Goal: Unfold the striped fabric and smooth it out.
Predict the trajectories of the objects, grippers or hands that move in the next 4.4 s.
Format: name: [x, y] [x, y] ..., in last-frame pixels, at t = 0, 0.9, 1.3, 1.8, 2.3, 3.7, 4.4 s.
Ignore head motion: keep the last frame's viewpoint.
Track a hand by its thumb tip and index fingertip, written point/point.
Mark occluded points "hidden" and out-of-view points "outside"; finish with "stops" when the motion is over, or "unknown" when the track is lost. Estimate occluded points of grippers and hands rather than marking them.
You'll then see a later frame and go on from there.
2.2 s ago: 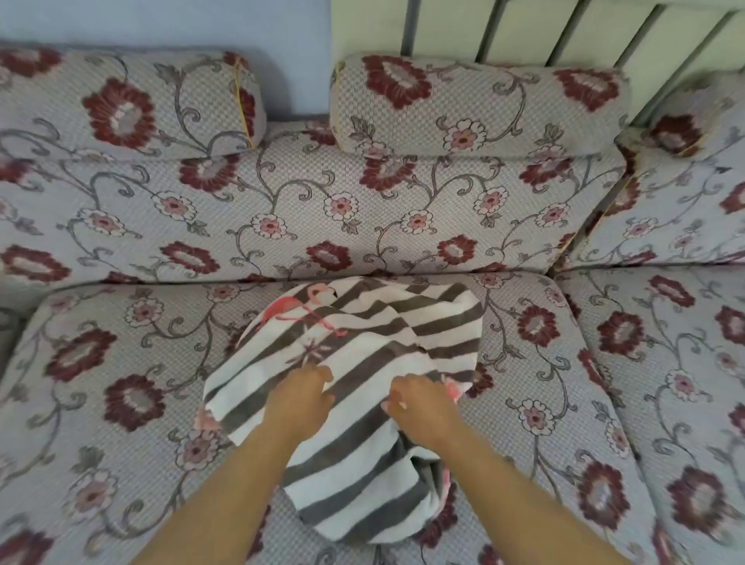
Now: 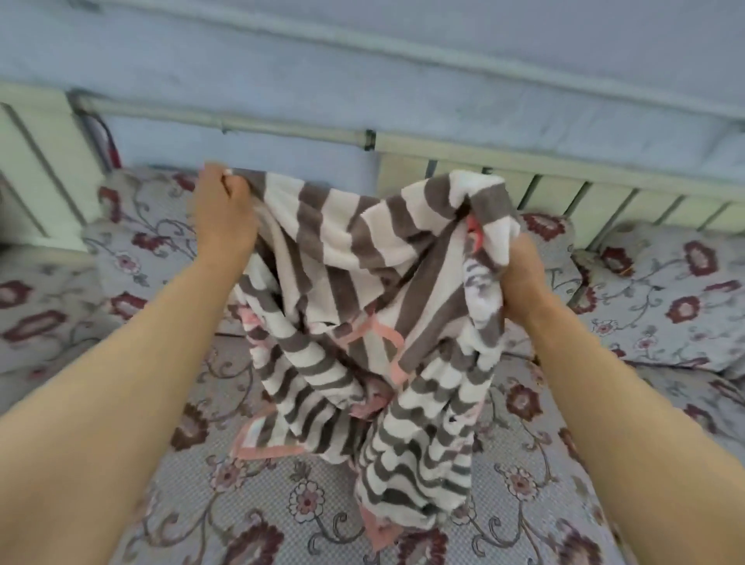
gray and white striped flamingo blanket: [372, 326] [256, 405] [268, 367] [190, 310] [203, 435] [223, 473] [268, 460]
left hand: [226, 180]/[239, 187] [180, 366]/[181, 353] [234, 381]/[245, 379] [16, 194]/[30, 177] [87, 502]/[78, 506] [141, 446]/[102, 423] [203, 502]/[193, 494]
right hand: [475, 239]/[469, 250] [259, 348]/[250, 344] [276, 296]/[270, 296] [256, 238]/[253, 245] [247, 452]/[268, 435] [219, 423]/[223, 395] [307, 432]/[305, 431]

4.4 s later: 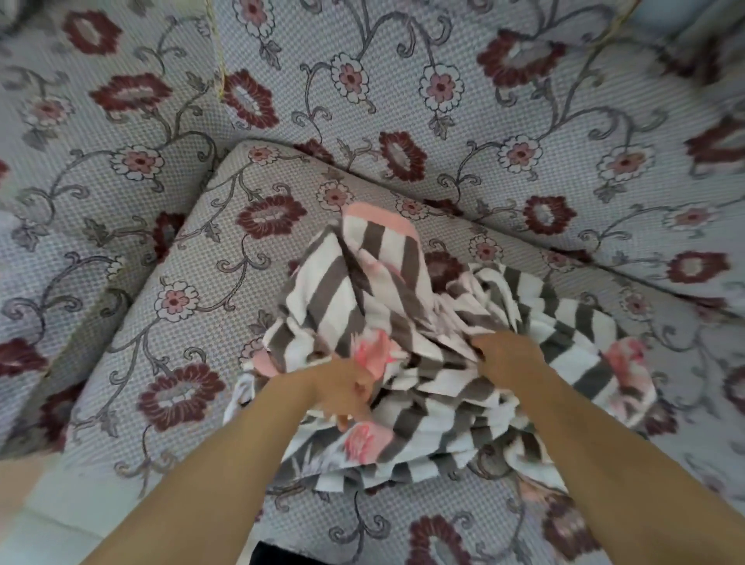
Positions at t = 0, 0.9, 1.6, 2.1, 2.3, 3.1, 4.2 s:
gray and white striped flamingo blanket: [436, 379] [449, 392] [402, 365] [366, 370] [364, 370] [393, 407] [216, 495]
left hand: [363, 415]/[355, 406] [354, 310]/[351, 309] [153, 332]/[167, 319] [226, 331]/[183, 315] [217, 321]/[207, 325] [64, 267]/[92, 209] [12, 248]/[50, 186]
right hand: [485, 356]/[476, 349] [445, 320]/[443, 309] [464, 297]/[456, 264] [362, 342]/[375, 324] [378, 354]/[378, 338] [453, 271]/[478, 274] [179, 355]/[151, 348]

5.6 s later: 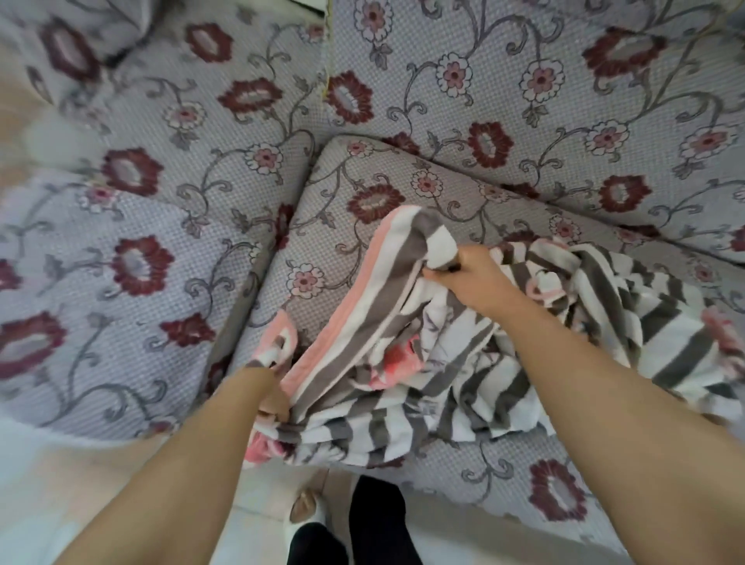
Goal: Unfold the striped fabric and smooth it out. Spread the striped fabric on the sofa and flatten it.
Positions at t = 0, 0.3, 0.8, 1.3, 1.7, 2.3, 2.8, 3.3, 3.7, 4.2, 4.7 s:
gray and white striped flamingo blanket: [471, 355] [456, 367] [452, 339] [446, 332] [456, 300] [464, 264] [428, 245] [418, 241] [415, 252] [419, 311] [418, 308]
left hand: [282, 418]/[280, 384] [356, 291]/[308, 227] [261, 158]/[255, 152] [276, 184]/[273, 167] [323, 152]/[323, 143] [297, 123]/[288, 122] [310, 107]/[309, 107] [349, 146]/[341, 138] [352, 154]/[340, 137] [312, 276]/[309, 257] [254, 384]/[218, 372]
right hand: [424, 273]/[428, 273] [388, 287]/[389, 276] [519, 264]/[528, 248] [546, 274]/[544, 271] [540, 209]/[563, 208] [529, 186]/[541, 189] [505, 160]/[504, 170] [466, 180]/[471, 175] [461, 181]/[467, 176] [380, 251]/[373, 238] [329, 431]/[320, 389]

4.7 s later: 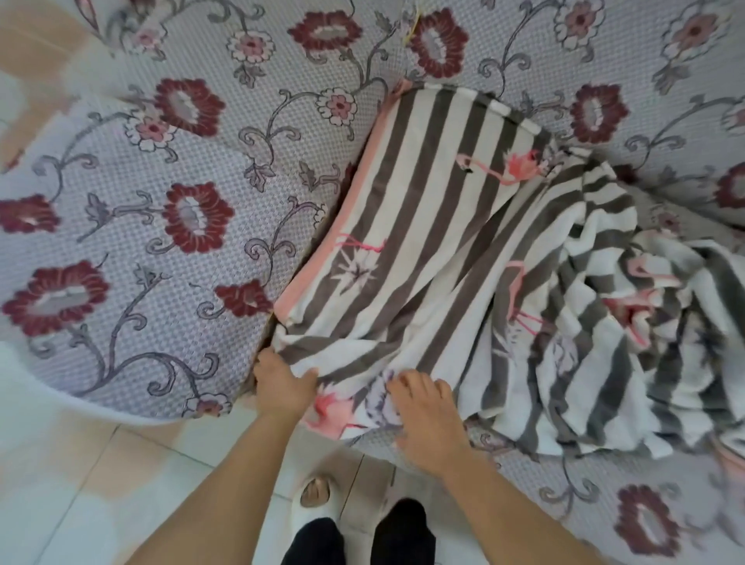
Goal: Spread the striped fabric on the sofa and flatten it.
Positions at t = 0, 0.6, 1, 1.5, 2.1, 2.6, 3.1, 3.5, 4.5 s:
gray and white striped flamingo blanket: [512, 297] [562, 296] [568, 306] [571, 300] [564, 309] [552, 315] [535, 321] [525, 309] [535, 299]
left hand: [316, 367]/[273, 349] [316, 286]/[313, 294] [342, 243]/[346, 232] [313, 301]/[300, 316] [236, 432]/[266, 396] [247, 478]/[270, 453] [303, 403]/[316, 375] [286, 375]/[304, 326] [340, 345]/[345, 333]
right hand: [398, 430]/[388, 380] [468, 299]/[478, 290] [366, 320]/[427, 275] [408, 268]/[407, 278] [459, 369]/[449, 360] [509, 460]/[505, 458] [460, 433]/[442, 422] [420, 375]/[401, 357] [429, 288]/[413, 265]

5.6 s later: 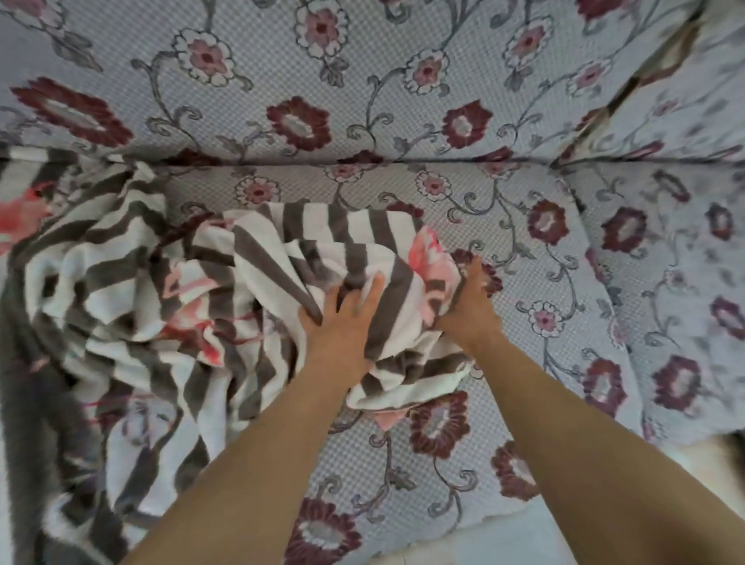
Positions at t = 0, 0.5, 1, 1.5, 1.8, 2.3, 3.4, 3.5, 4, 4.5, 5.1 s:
gray and white striped flamingo blanket: [215, 332] [207, 332] [144, 330] [215, 285] [215, 287] [480, 237] [442, 274] [446, 271] [541, 260] [520, 291] [406, 307]
left hand: [371, 355]/[376, 277] [191, 224]/[172, 203] [285, 352]/[314, 290] [323, 181]/[349, 173] [341, 191]/[341, 195] [704, 191]/[713, 198] [500, 281]/[492, 282] [531, 297]/[516, 286] [541, 199]/[529, 204] [589, 308]/[579, 301] [321, 266]/[322, 240]
right hand: [429, 316]/[478, 263] [404, 304]/[425, 262] [402, 294]/[388, 293] [412, 307]/[434, 239] [412, 297]/[406, 301] outside/[730, 111] [558, 286]/[549, 287] [557, 277]/[545, 277] [704, 262]/[700, 277] [667, 293]/[669, 285] [438, 235]/[426, 226]

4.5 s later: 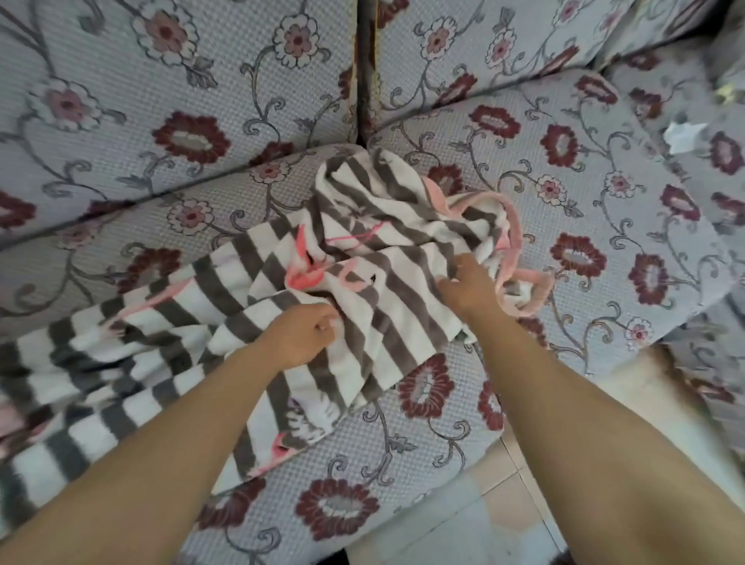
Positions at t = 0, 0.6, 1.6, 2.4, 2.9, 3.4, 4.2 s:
gray and white striped flamingo blanket: [250, 332] [134, 385] [128, 361] [49, 420] [13, 433] outside [7, 420]
left hand: [334, 328]/[338, 316] outside/[7, 344] [6, 307]/[12, 273] outside outside outside outside
right hand: [438, 275]/[451, 260] [158, 290]/[151, 280] [218, 249]/[210, 219] [109, 335]/[123, 320] [55, 366]/[111, 369] [74, 382]/[105, 381] [118, 324]/[90, 316]

